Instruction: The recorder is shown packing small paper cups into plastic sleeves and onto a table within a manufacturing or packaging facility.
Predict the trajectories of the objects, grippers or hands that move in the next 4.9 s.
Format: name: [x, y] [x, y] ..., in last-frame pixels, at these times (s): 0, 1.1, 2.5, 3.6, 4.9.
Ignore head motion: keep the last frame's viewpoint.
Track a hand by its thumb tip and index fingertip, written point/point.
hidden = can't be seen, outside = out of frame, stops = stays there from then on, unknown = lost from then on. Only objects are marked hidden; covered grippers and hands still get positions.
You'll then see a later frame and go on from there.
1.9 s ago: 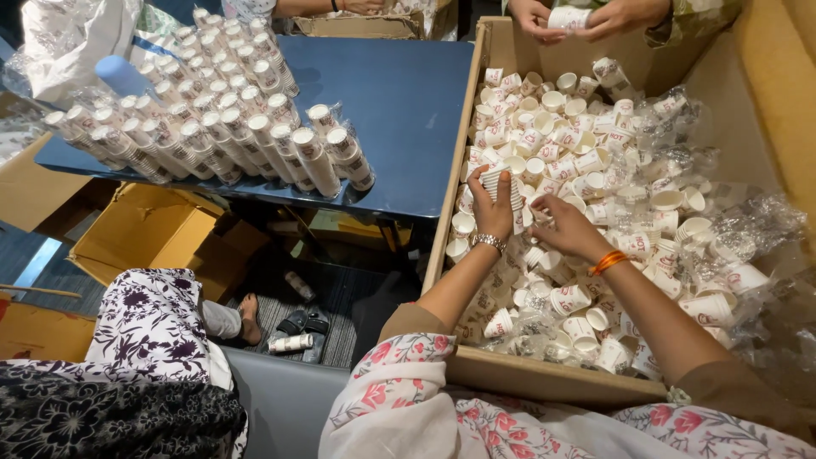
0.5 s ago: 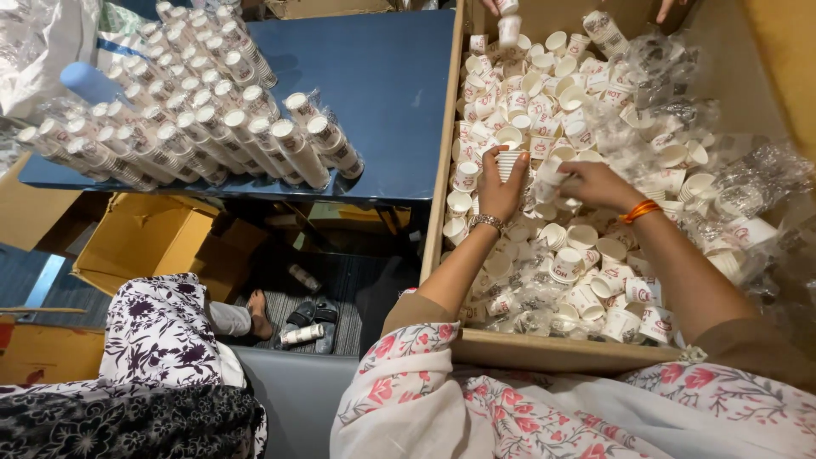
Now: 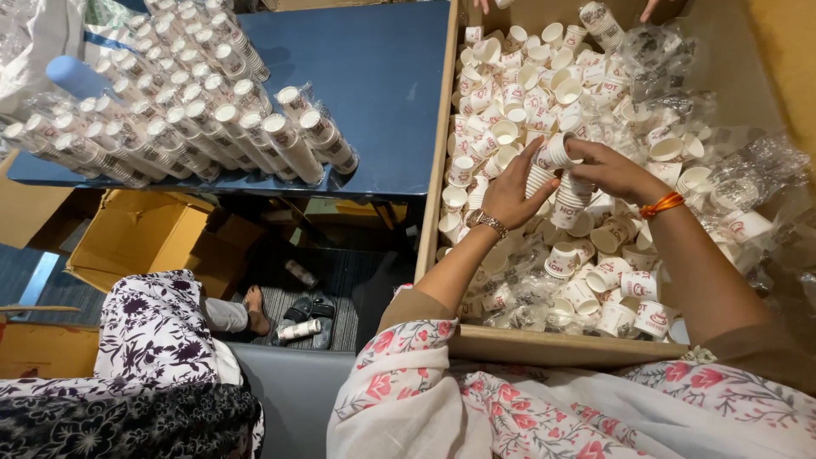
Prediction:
stack of white paper cups: [541, 176] [541, 151] [386, 141] [398, 149] [398, 149]
clear plastic sleeve: hidden hidden [442, 159] [455, 194] [498, 255]
white paper cups with red print: [558, 150] [556, 127] hidden hidden hidden
left hand: [558, 183]/[538, 136] [552, 176]/[530, 130] [405, 157]/[410, 133] [395, 165]/[391, 159] [479, 211]/[469, 208]
right hand: [571, 172]/[552, 156] [590, 138]/[583, 131] [481, 189]/[463, 178] [516, 189]/[524, 181] [496, 204]/[489, 205]

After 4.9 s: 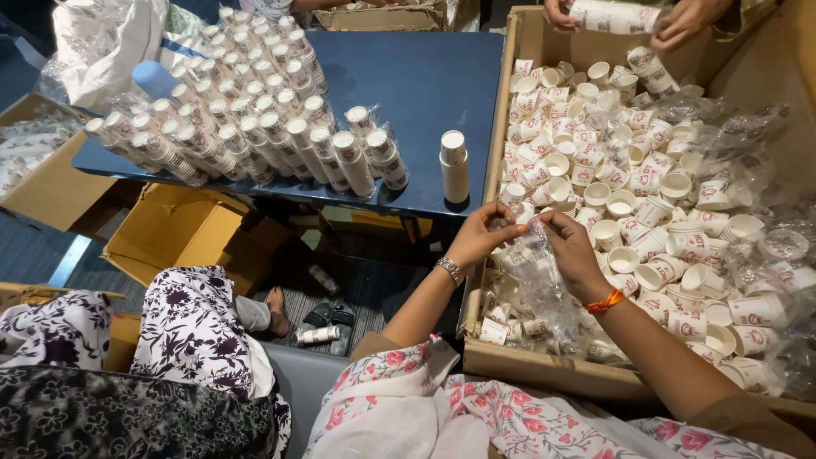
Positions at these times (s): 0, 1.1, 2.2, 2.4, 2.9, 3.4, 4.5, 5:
stack of white paper cups: [454, 166] [442, 163] [401, 171] [422, 211] [472, 215] [453, 218] [365, 102] [345, 82]
clear plastic sleeve: [538, 274] [436, 136] [398, 167] [422, 211] [472, 212] [451, 216] [363, 100] [343, 81]
left hand: [525, 229]/[514, 225] [427, 159]/[426, 165] [405, 160]/[415, 154] [406, 154]/[414, 158] [436, 173]/[440, 177] [414, 172]/[410, 180] [369, 160]/[330, 161] [363, 162]/[315, 162]
right hand: [540, 225]/[533, 224] [460, 149]/[465, 154] [429, 153]/[439, 158] [433, 152]/[441, 160] [432, 160]/[434, 166] [420, 184]/[424, 184] [368, 173]/[389, 121] [363, 161]/[373, 107]

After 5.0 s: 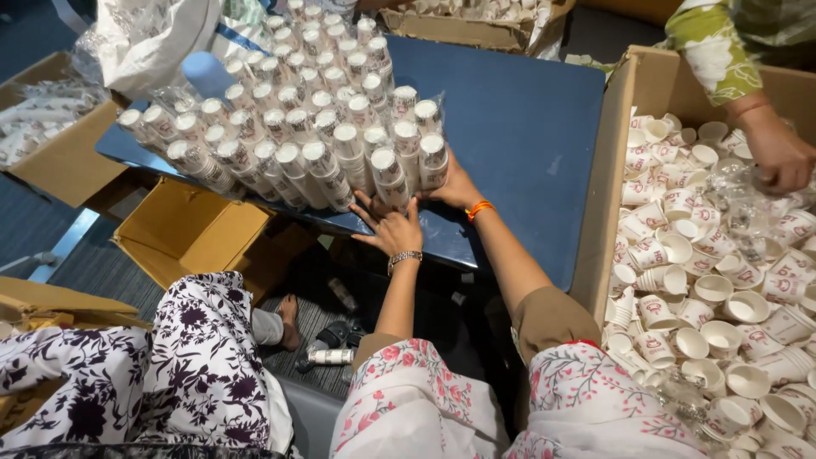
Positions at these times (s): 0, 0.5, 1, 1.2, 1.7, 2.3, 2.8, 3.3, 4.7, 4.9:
stack of white paper cups: [428, 121] [450, 111] stops
clear plastic sleeve: [428, 121] [450, 111] stops
stack of white paper cups: hidden hidden hidden hidden hidden hidden hidden [714, 333] [731, 319] [714, 321]
left hand: [416, 199]/[362, 191] [443, 220]/[394, 202] [631, 277]/[620, 236] [724, 360]/[731, 314] [653, 346]/[652, 326] [671, 339]/[668, 302] [698, 357]/[696, 300] [723, 362]/[723, 296] [752, 337]/[722, 283] [745, 344]/[713, 297]
right hand: [417, 198]/[436, 137] [481, 224]/[496, 178] [705, 357]/[693, 323] [726, 361]/[724, 325] [677, 372]/[677, 340] [728, 371]/[703, 347] [758, 326]/[753, 306] [727, 325]/[705, 307] [768, 326]/[747, 302] outside

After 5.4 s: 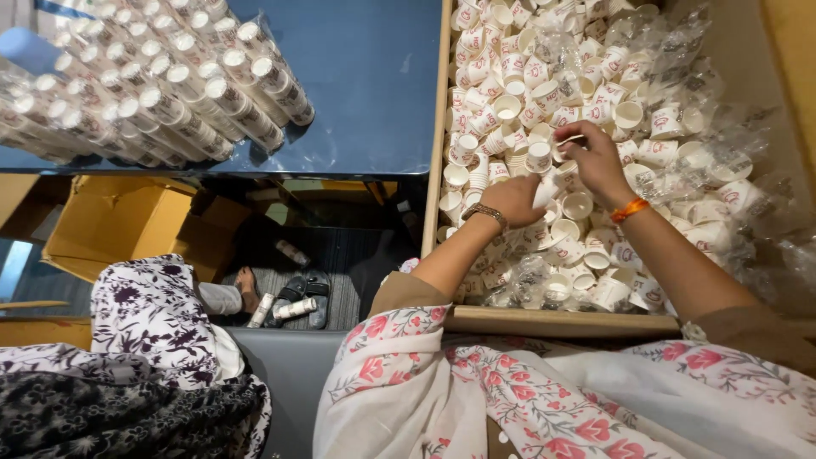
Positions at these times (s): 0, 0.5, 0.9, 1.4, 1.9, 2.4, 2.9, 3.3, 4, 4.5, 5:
stack of white paper cups: [546, 193] [544, 217] [551, 221] [542, 154] [521, 137] [545, 162] [524, 135] [525, 141] [550, 156] [567, 185] [554, 187]
left hand: [550, 206]/[540, 179] [545, 231]/[539, 211] [550, 238]/[562, 205] [556, 174]/[532, 115] [541, 149]/[509, 110] [546, 184]/[532, 133] [543, 154]/[511, 119] [545, 158]/[515, 128] [557, 185]/[550, 128] [551, 210]/[565, 153] [532, 215]/[553, 165]
right hand: [562, 148]/[554, 135] [514, 162]/[513, 119] [526, 183]/[527, 158] [562, 152]/[564, 120] [542, 172]/[543, 144] [573, 158]/[547, 125] [549, 217]/[553, 193] [574, 158]/[571, 118] [603, 131]/[593, 137] [579, 168]/[581, 175] [576, 178]/[575, 181]

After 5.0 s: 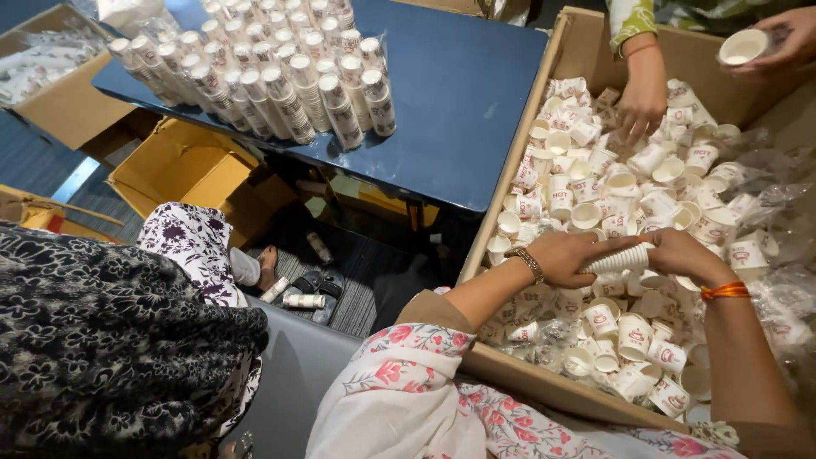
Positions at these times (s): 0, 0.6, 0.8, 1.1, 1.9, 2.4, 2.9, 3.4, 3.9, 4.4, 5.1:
stack of white paper cups: [618, 259] [619, 250] [621, 253] [621, 252] [620, 237] [609, 217] [637, 264] [625, 242] [596, 232] [594, 192] [457, 136]
left hand: [592, 279]/[630, 238] [593, 270]/[635, 229] [596, 272]/[634, 229] [594, 271]/[633, 230] [599, 261]/[628, 209] [602, 245]/[612, 187] [610, 284]/[653, 244] [621, 274]/[632, 215] [576, 202]/[597, 225] [587, 232]/[582, 186] [473, 164]/[449, 140]
right hand: [640, 258]/[638, 259] [643, 225]/[631, 228] [641, 225]/[631, 231] [639, 225]/[630, 231] [641, 210]/[667, 171] [654, 197]/[683, 163] [655, 203]/[633, 221] [675, 204]/[667, 192] [602, 260]/[595, 221] [574, 244]/[583, 209] [461, 128]/[472, 105]

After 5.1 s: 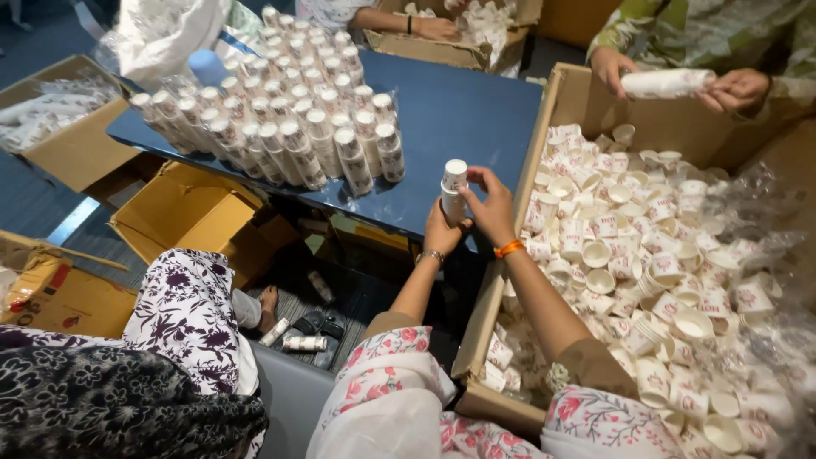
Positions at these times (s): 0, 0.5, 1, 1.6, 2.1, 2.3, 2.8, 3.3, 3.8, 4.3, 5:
stack of white paper cups: [454, 191] [464, 199] [466, 195] [464, 194] [470, 195] [469, 191] [470, 198] [471, 194] [483, 199] stops
clear plastic sleeve: hidden hidden hidden hidden hidden hidden hidden hidden [802, 274] [663, 262] [526, 244]
short stack of paper cups: hidden hidden hidden hidden hidden [484, 186] [504, 182] [563, 319] hidden hidden hidden
left hand: [470, 218]/[446, 193] [474, 208]/[455, 185] [466, 213]/[456, 185] [459, 210]/[454, 175] [463, 208]/[464, 182] [463, 210]/[463, 181] [481, 209]/[465, 186] [484, 210]/[463, 180] [475, 242]/[457, 202] [552, 259]/[538, 222] [541, 307]/[551, 287]
right hand: [458, 186]/[469, 164] [454, 198]/[467, 177] [462, 192]/[478, 173] [456, 196]/[474, 181] [464, 192]/[478, 179] [467, 188]/[479, 175] [500, 181]/[511, 171] [555, 328]/[562, 292] [742, 296]/[760, 286] [667, 294]/[672, 284] [581, 303]/[580, 293]

